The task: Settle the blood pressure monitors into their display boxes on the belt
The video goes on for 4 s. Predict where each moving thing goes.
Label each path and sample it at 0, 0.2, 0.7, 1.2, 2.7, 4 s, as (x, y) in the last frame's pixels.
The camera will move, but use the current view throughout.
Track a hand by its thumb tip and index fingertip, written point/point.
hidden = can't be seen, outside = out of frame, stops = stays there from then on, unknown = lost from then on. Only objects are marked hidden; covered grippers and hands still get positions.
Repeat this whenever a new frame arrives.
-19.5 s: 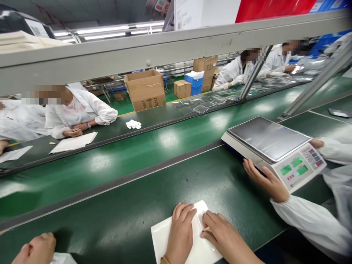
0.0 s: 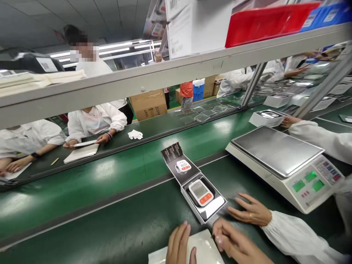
open display box with blood pressure monitor: (198, 189) (197, 188) (192, 187) (180, 192) (56, 186) (56, 186)
open display box with blood pressure monitor: (267, 117) (267, 117) (267, 117) (267, 117) (192, 176) (85, 179)
small wooden stick: hidden hidden (214, 210) (202, 230) (228, 211) (208, 248)
left hand: (190, 243)/(191, 224) (212, 231)/(208, 209) (206, 225)/(198, 201) (190, 215)/(188, 201) (197, 212)/(201, 198) (170, 260)/(169, 235)
right hand: (216, 235)/(218, 238) (231, 211)/(232, 214) (209, 212)/(211, 214) (199, 229)/(190, 214) (225, 212)/(225, 215) (206, 249)/(207, 250)

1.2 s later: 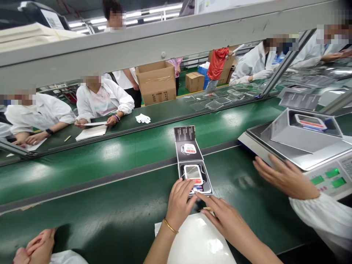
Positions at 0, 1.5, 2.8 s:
open display box with blood pressure monitor: (193, 173) (74, 152) (74, 152)
open display box with blood pressure monitor: (305, 128) (205, 161) (100, 151)
small wooden stick: (207, 209) (237, 196) (210, 225)
left hand: (196, 195)/(196, 183) (203, 193)/(209, 182) (175, 229)/(175, 210)
right hand: (205, 208)/(197, 194) (234, 196)/(233, 199) (207, 225)/(208, 226)

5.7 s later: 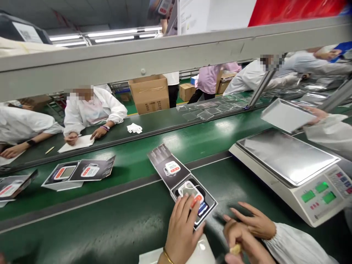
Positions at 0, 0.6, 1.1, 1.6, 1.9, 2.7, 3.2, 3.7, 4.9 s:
open display box with blood pressure monitor: (187, 191) (176, 188) (136, 202) (91, 171) stops
open display box with blood pressure monitor: (287, 116) (287, 116) (287, 116) (287, 116) (287, 116) (187, 191) (136, 196) (123, 202) (123, 202)
small wooden stick: (235, 249) (206, 207) (203, 238) outside outside (221, 217) (214, 247) outside outside
left hand: (199, 220)/(199, 201) (191, 214)/(189, 199) (147, 224)/(155, 210) outside/(191, 257) outside/(189, 248) (198, 221)/(198, 210) (141, 226)/(145, 214) outside/(173, 251) unknown
right hand: (225, 233)/(228, 237) (199, 209)/(204, 211) (194, 240)/(189, 219) outside outside (217, 220)/(212, 219) (210, 249)/(201, 236) outside (208, 219)/(205, 221)

